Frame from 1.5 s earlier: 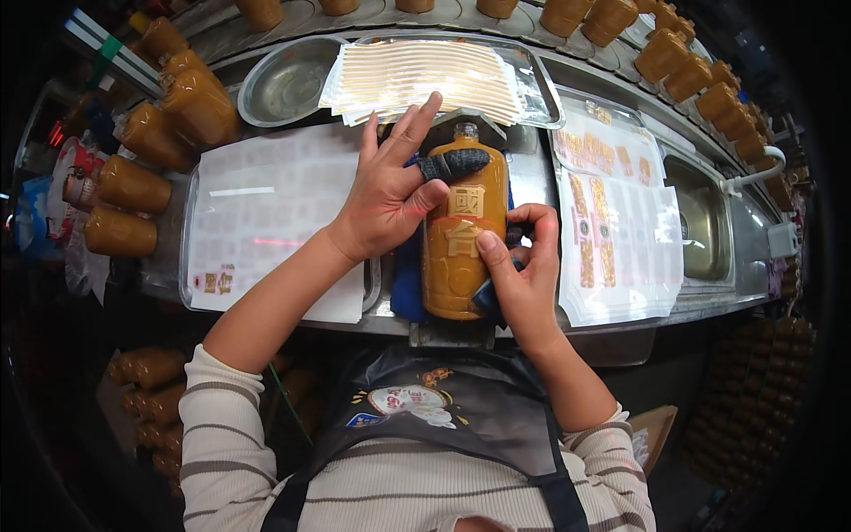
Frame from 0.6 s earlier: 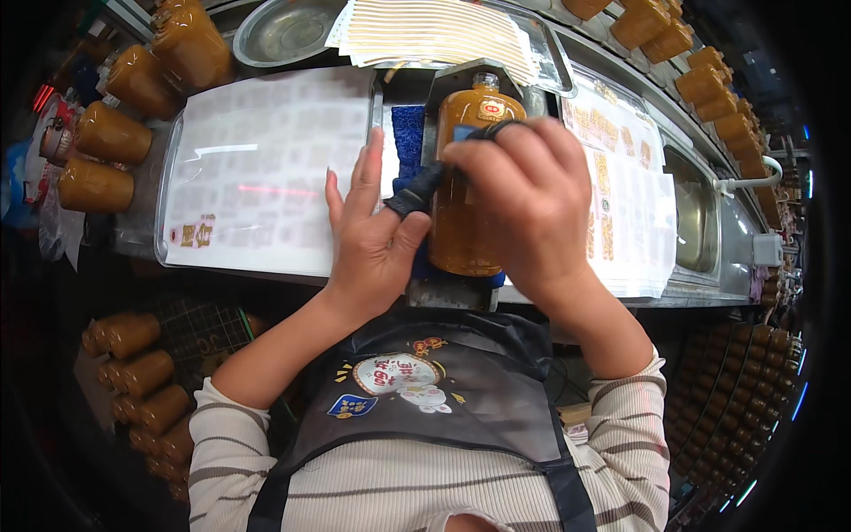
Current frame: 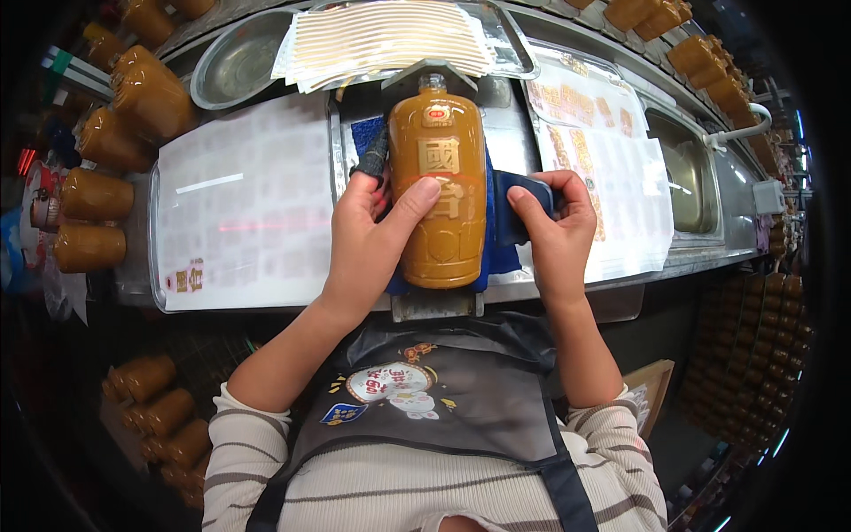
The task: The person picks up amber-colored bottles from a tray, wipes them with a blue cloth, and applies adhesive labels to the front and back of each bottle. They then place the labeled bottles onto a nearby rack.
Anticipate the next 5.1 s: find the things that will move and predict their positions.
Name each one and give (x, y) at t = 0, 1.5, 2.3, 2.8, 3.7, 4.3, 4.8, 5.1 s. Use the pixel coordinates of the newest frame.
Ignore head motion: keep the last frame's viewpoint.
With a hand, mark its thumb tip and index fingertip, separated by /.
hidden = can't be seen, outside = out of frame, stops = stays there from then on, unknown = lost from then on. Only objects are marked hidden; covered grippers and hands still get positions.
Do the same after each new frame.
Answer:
blue squeegee card: (519, 206) (641, 243) (693, 224) (688, 222) (646, 242) (553, 282) (572, 302) (551, 295)
wide gold decal with green emblem: (586, 170) (605, 188) (662, 189) (670, 190) (606, 232) (443, 244) (452, 268) (440, 251)
left hand: (430, 181)/(417, 176) (371, 186)/(364, 153) (362, 176)/(355, 147) (325, 173)/(317, 144) (543, 247)/(547, 203) (368, 234)/(358, 200) (358, 273)/(346, 209) (356, 246)/(346, 194)
right hand: (511, 194)/(527, 186) (617, 209)/(647, 195) (681, 190)/(682, 193) (678, 202)/(684, 201) (687, 235)/(686, 235) (504, 219)/(510, 226) (525, 249)/(535, 249) (509, 240)/(519, 238)

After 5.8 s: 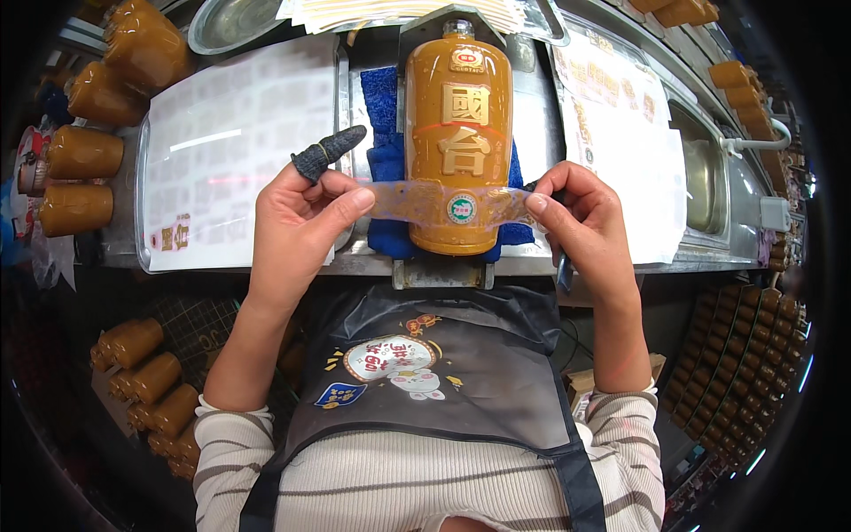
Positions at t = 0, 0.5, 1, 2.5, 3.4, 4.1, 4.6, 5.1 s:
blue squeegee card: (564, 270) (560, 267) (559, 266) (562, 267) (545, 254) (529, 267) (533, 242) (535, 275)
wide gold decal with green emblem: (461, 209) (464, 208) (463, 211) (466, 211) (458, 210) (458, 206) (466, 201) (481, 196)
left hand: (366, 194)/(358, 159) (374, 191)/(365, 146) (380, 186)/(375, 165) (451, 197)/(415, 126) (491, 197)/(440, 141) (444, 220)/(411, 128) (422, 206)/(407, 133) (439, 220)/(417, 135)
right hand: (528, 195)/(538, 202) (527, 198)/(531, 200) (523, 197)/(529, 196) (524, 201)/(537, 203) (509, 191)/(516, 193) (492, 206)/(508, 160) (505, 191)/(510, 154) (494, 218)/(515, 156)

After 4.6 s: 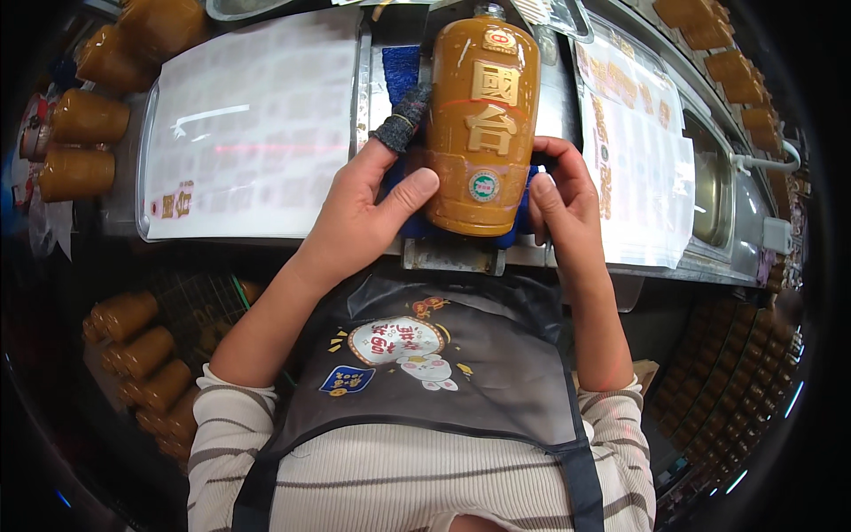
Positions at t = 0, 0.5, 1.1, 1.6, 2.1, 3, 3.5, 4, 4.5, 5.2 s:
blue squeegee card: (547, 233) (546, 266) (544, 244) (542, 222) (566, 194) (561, 199) (547, 220) (567, 218) (545, 215) (489, 248)
wide gold decal with green emblem: (483, 185) (498, 182) (501, 184) (487, 184) (492, 187) (496, 184) (473, 174) (503, 185) (499, 185) (493, 185)
left hand: (440, 185)/(428, 112) (455, 202)/(438, 114) (455, 205)/(437, 118) (455, 195)/(432, 112) (470, 219)/(453, 143) (449, 233)/(428, 155) (490, 239)/(455, 140) (475, 228)/(470, 147) (510, 182)/(468, 144) (455, 151)/(452, 116)
right hand: (523, 179)/(528, 143) (510, 205)/(534, 145) (514, 209)/(536, 149) (537, 205)/(568, 170) (561, 183)/(578, 173) (544, 186)/(562, 163) (553, 193)/(557, 181) (573, 201)/(580, 186) (545, 208)/(570, 190) (489, 238)/(502, 211)

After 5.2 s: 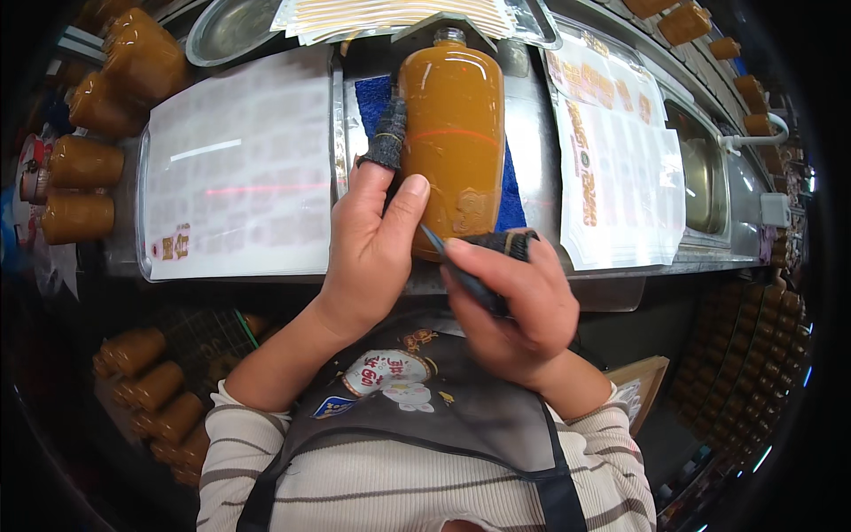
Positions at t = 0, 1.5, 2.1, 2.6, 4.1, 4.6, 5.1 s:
amber bottle with gold characters: (451, 146) (435, 148) (434, 150) (445, 148) (445, 149) (450, 150) (455, 150)
blue squeegee card: (463, 273) (498, 232) (528, 215) (504, 272) (481, 220) (527, 228) (532, 227)
wide gold decal with green emblem: (465, 210) (457, 216) (431, 214) (445, 213) (414, 210) (410, 207) (451, 213)
left hand: (424, 181)/(421, 146) (427, 257)/(400, 158) (437, 255)/(394, 153) (454, 201)/(408, 141) (446, 247)/(387, 144) (442, 240)/(400, 138) (450, 248)/(452, 170)
right hand: (465, 262)/(470, 237) (505, 220)/(515, 196) (532, 209)/(525, 197) (480, 204)/(490, 199) (478, 209)/(495, 183) (525, 217)/(536, 197) (519, 222)/(541, 201)

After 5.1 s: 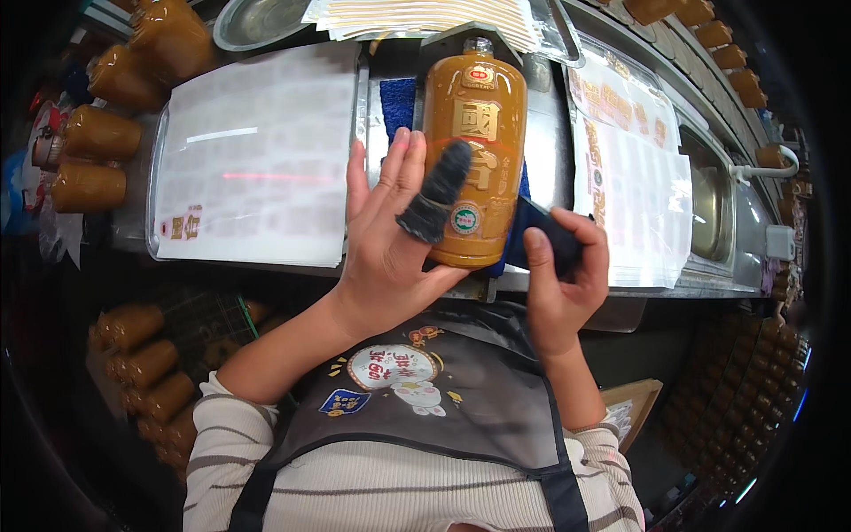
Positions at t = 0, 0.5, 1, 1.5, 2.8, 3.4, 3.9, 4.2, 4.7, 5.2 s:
blue squeegee card: (543, 239) (467, 274) (480, 282) (512, 246) (569, 244) (617, 216) (779, 202) (650, 343) (528, 315) (529, 310)
thin gold decal strip: hidden hidden hidden hidden (409, 39) outside (719, 11) (579, 232) (476, 249) (481, 247)
left hand: (461, 253)/(471, 176) (435, 248)/(444, 195) (464, 250)/(488, 168) (451, 259)/(464, 160) (372, 56)/(344, 61) outside unknown
right hand: (531, 233)/(553, 214) (493, 294)/(464, 282) (497, 296)/(485, 282) (505, 278)/(503, 265) (584, 190)/(574, 209) (612, 150)/(600, 155) (754, 87)/(698, 56) (620, 251)/(605, 253) (506, 255)/(509, 259) (512, 250)/(517, 257)

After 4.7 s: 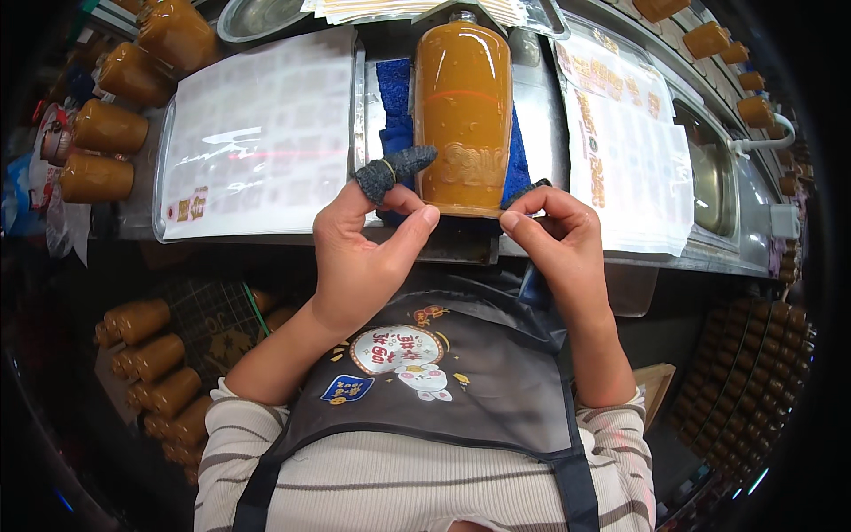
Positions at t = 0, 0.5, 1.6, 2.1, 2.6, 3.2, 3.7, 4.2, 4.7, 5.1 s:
amber bottle with gold characters: (463, 117) (460, 118) (454, 109) (458, 108) (459, 106) (463, 107) (453, 106) stops
blue squeegee card: (533, 285) (534, 279) (530, 263) (508, 262) (514, 263) (520, 264) (525, 266) (521, 263) (529, 277) (534, 270)
thin gold decal strip: (471, 211) (477, 210) (480, 198) (453, 197) (445, 195) (466, 196) (475, 198) (467, 198) (472, 201) (477, 199)
left hand: (426, 213)/(419, 176) (438, 197)/(406, 130) (449, 196)/(415, 133) (463, 202)/(422, 144) (438, 246)/(430, 198) (428, 247)/(396, 256) (406, 238)/(416, 205) (443, 228)/(444, 212) (429, 218)/(424, 165) (414, 224)/(434, 196)
right hand: (505, 220)/(509, 224) (511, 214)/(517, 222) (508, 199)/(513, 209) (482, 198)/(509, 212) (484, 195)/(509, 211) (495, 195)/(509, 207) (506, 197)/(511, 204) (501, 196)/(503, 201) (505, 207)/(507, 209) (509, 202)/(513, 209)

